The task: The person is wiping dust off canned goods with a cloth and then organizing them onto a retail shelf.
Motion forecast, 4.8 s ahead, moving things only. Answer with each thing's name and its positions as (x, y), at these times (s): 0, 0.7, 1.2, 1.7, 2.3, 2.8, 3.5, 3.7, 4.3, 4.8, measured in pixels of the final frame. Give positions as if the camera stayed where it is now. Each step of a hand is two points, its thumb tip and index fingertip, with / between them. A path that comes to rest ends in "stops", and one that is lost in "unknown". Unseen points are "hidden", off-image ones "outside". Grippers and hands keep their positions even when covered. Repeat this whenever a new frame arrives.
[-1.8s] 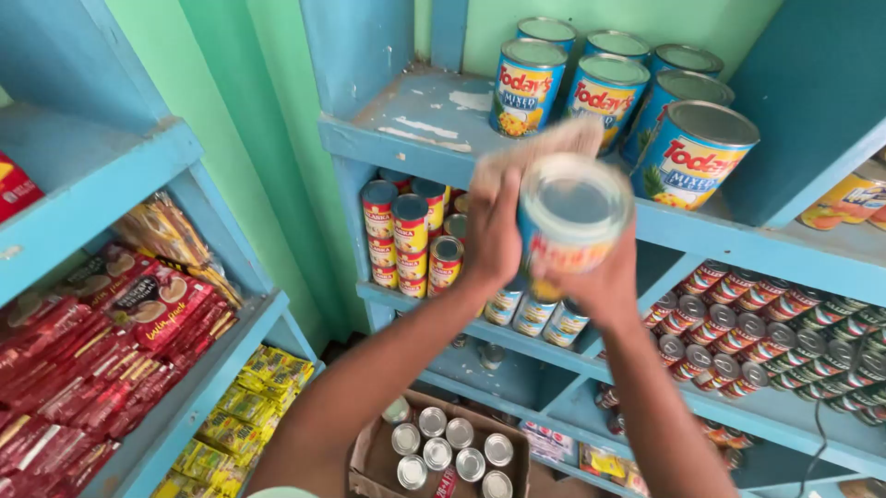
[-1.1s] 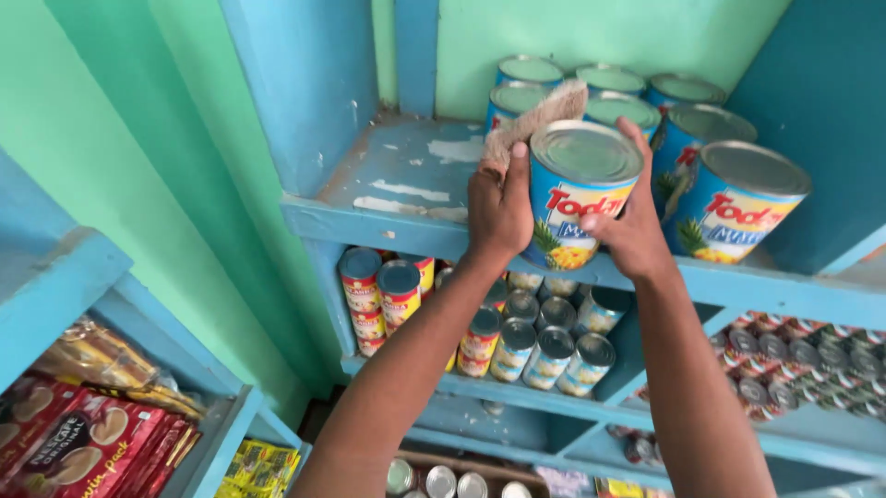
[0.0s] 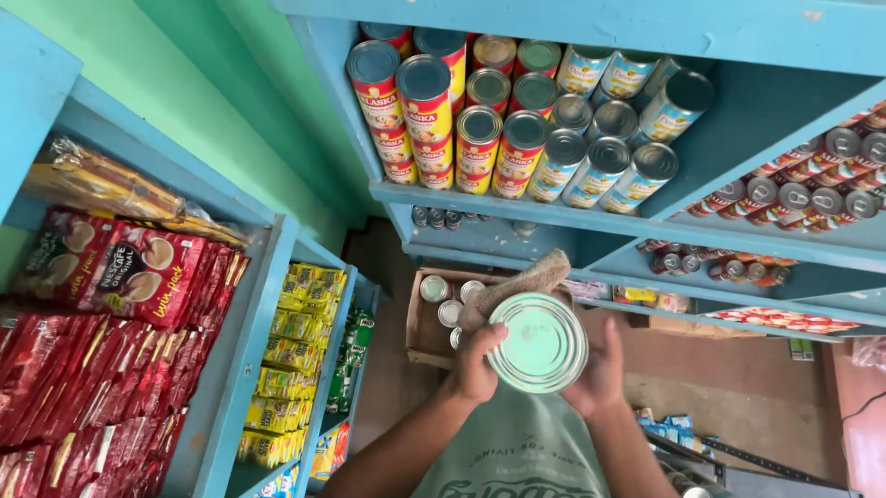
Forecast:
large blue Today's fruit can: (536, 343) (579, 360) (578, 366) (576, 373) (578, 356) (587, 365) (580, 357) (580, 354) (579, 351) (565, 360)
beige wiping cloth: (515, 285) (498, 289) (573, 327) (532, 351) (547, 398) (554, 339) (528, 361) (518, 340) (514, 307) (510, 397)
left hand: (510, 323)/(530, 287) (475, 295)/(482, 280) (588, 388)/(596, 334) (536, 381)/(542, 351) (544, 430)/(556, 393) (580, 388)/(569, 333) (523, 390)/(518, 366) (532, 361)/(521, 337) (531, 328)/(527, 322) (519, 396)/(505, 389)
right hand: (614, 320)/(551, 315) (600, 339)/(555, 319) (609, 350)/(567, 316) (623, 363)/(590, 314) (633, 353)/(600, 311) (632, 364)/(603, 310) (633, 362)/(608, 312) (629, 353)/(601, 306) (632, 340)/(585, 309) (610, 347)/(578, 321)

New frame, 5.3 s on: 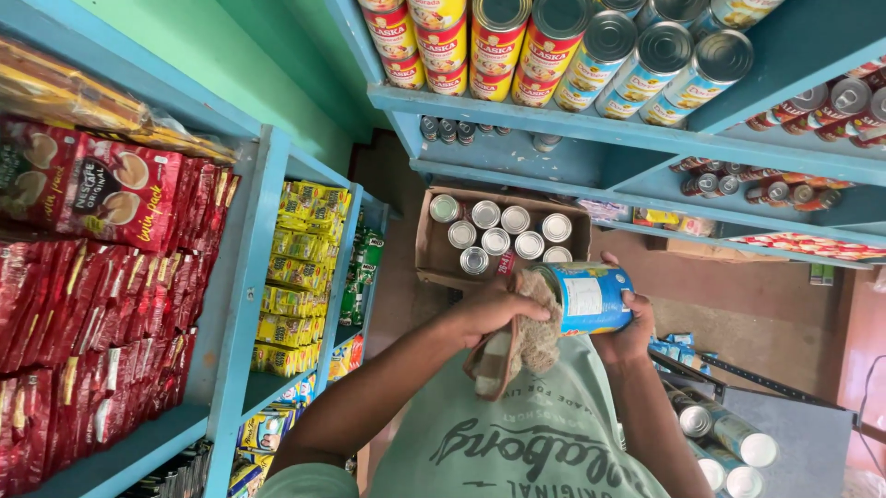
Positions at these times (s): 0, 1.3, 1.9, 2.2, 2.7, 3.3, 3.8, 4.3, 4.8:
large blue Today's fruit can: (583, 297) (592, 301) (606, 311) (608, 321) (598, 315) (586, 311) (594, 303) (586, 314) (576, 329)
beige wiping cloth: (516, 332) (544, 292) (527, 270) (531, 274) (532, 269) (552, 260) (549, 281) (533, 291) (542, 292)
left hand: (561, 323)/(535, 310) (570, 322)/(569, 289) (517, 258)/(523, 253) (519, 271)/(520, 280) (522, 273)/(521, 279) (559, 296)/(562, 267) (560, 319)/(557, 279) (546, 302)/(545, 267) (534, 353)/(563, 294)
right hand: (628, 297)/(608, 249) (633, 293)/(603, 244) (627, 293)/(596, 271) (630, 279)/(596, 254) (642, 290)/(600, 249) (645, 300)/(602, 249) (651, 299)/(613, 252) (647, 304)/(608, 255) (617, 286)/(585, 274)

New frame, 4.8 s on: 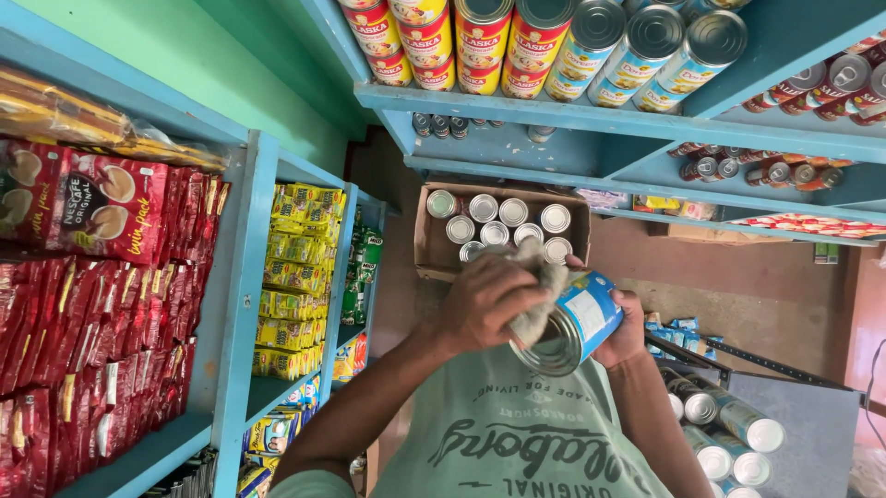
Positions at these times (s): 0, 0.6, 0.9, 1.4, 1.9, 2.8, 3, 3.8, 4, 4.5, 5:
large blue Today's fruit can: (570, 322) (583, 291) (577, 279) (577, 292) (593, 306) (584, 291) (596, 290) (560, 284) (536, 285) (532, 278) (549, 321)
beige wiping cloth: (533, 288) (518, 300) (498, 336) (495, 345) (487, 248) (530, 266) (545, 286) (527, 340) (519, 338) (487, 268) (547, 280)
left hand: (526, 350)/(554, 289) (523, 295)/(511, 289) (527, 300)/(500, 313) (531, 304)/(524, 293) (470, 224)/(477, 221) (555, 322)/(574, 276) (573, 361)/(588, 305) (513, 267)/(532, 266) (502, 281)/(527, 279) (520, 286)/(499, 240) (559, 321)/(573, 287)
right hand: (611, 278)/(578, 266) (644, 296)/(619, 238) (631, 292)/(622, 230) (607, 324)/(626, 256) (656, 319)/(635, 254) (602, 309)/(597, 248) (601, 307)/(589, 251) (608, 307)/(615, 244) (565, 305)/(575, 247) (536, 299)/(568, 234) (584, 313)/(555, 274)

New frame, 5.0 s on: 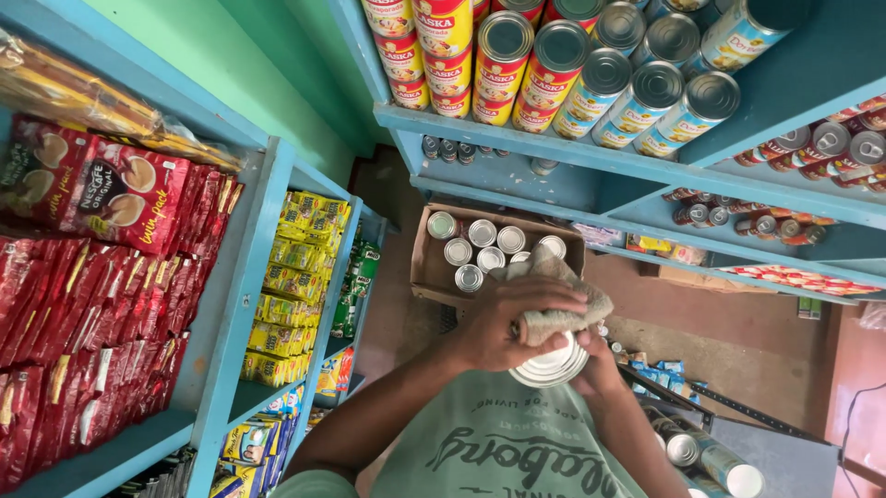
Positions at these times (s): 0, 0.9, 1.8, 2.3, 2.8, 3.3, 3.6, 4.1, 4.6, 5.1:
large blue Today's fruit can: (550, 346) (561, 327) (584, 297) (581, 291) (578, 299) (549, 315) (563, 318) (573, 307) (594, 325) (537, 311)
beige wiping cloth: (556, 302) (545, 270) (550, 286) (561, 298) (509, 281) (499, 297) (506, 285) (535, 262) (559, 294) (493, 286)
left hand: (565, 342)/(581, 310) (554, 265)/(544, 303) (584, 337)/(583, 292) (562, 332)/(590, 308) (502, 267)/(518, 255) (524, 274)/(525, 262) (537, 289)/(527, 263) (547, 290)/(552, 252) (578, 356)/(595, 306) (531, 269)/(534, 283)
right hand: (584, 340)/(559, 300) (612, 322)/(567, 297) (596, 301)/(595, 264) (598, 305)/(599, 266) (632, 318)/(597, 274) (593, 317)/(563, 288) (602, 314)/(570, 271) (620, 296)/(571, 275) (619, 299)/(583, 281) (613, 297)/(535, 295)

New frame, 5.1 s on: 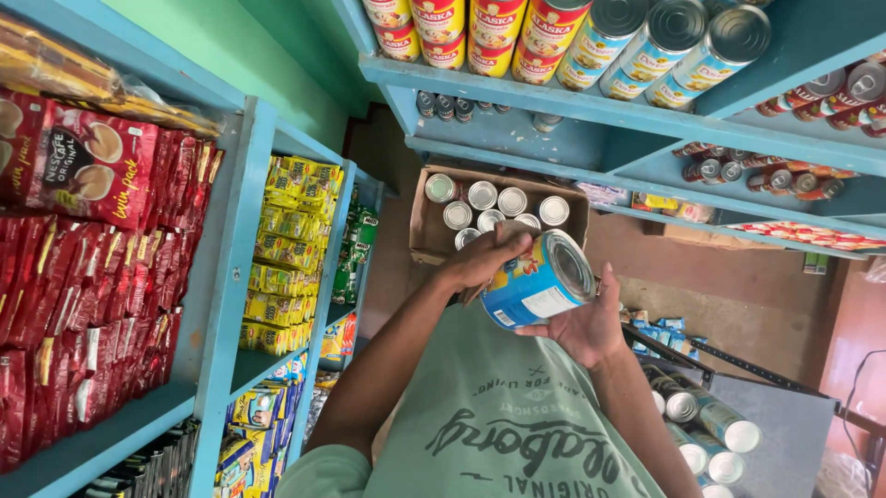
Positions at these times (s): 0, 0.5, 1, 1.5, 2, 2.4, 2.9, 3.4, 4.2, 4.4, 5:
large blue Today's fruit can: (537, 281) (538, 275) (546, 268) (562, 275) (569, 273) (558, 273) (547, 270) (544, 279) (558, 282) (564, 283) (559, 294)
beige wiping cloth: (491, 256) (493, 267) (493, 226) (505, 238) (531, 270) (522, 225) (505, 232) (500, 234) (514, 243) (539, 260) (531, 236)
left hand: (531, 237)/(534, 252) (516, 219)/(534, 230) (511, 213)/(529, 218) (488, 223)/(510, 236) (556, 332)/(577, 291) (532, 253)/(532, 207) (512, 246)/(514, 212) (507, 243)/(528, 245) (531, 268)/(518, 221) (563, 315)/(563, 260) (536, 279)/(538, 224)
right hand: (616, 264)/(534, 264) (531, 309)/(539, 264) (603, 261)/(561, 244) (621, 279)/(579, 254) (613, 274)/(575, 254) (604, 272)/(569, 255) (582, 279)/(592, 236) (600, 264)/(565, 251) (609, 264)/(568, 250) (616, 268)/(578, 251) (611, 285)/(571, 262)

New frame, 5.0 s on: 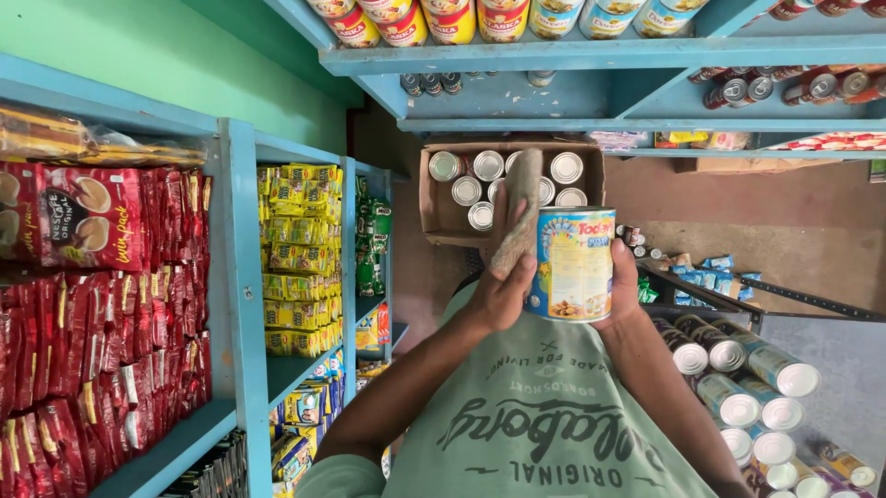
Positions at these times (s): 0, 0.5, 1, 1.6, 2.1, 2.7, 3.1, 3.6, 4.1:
large blue Today's fruit can: (570, 264) (578, 253) (564, 247) (551, 248) (564, 224) (556, 244) (551, 247) (568, 250) (558, 266)
beige wiping cloth: (518, 214) (552, 261) (510, 221) (494, 217) (555, 258) (502, 199) (499, 186) (523, 234) (540, 205)
left hand: (531, 258)/(524, 200) (564, 334)/(598, 288) (528, 243)/(515, 182) (520, 255)/(494, 202) (565, 357)/(610, 296) (513, 231)/(504, 185) (495, 213)/(508, 195) (555, 310)/(564, 263) (552, 274)/(578, 229)
right hand: (624, 246)/(579, 228) (619, 241)/(583, 231) (625, 238)/(583, 204) (605, 223)/(561, 216) (609, 224)/(572, 222) (605, 226)/(582, 200) (606, 223)/(567, 212) (614, 228)/(570, 225) (598, 232)/(560, 227)

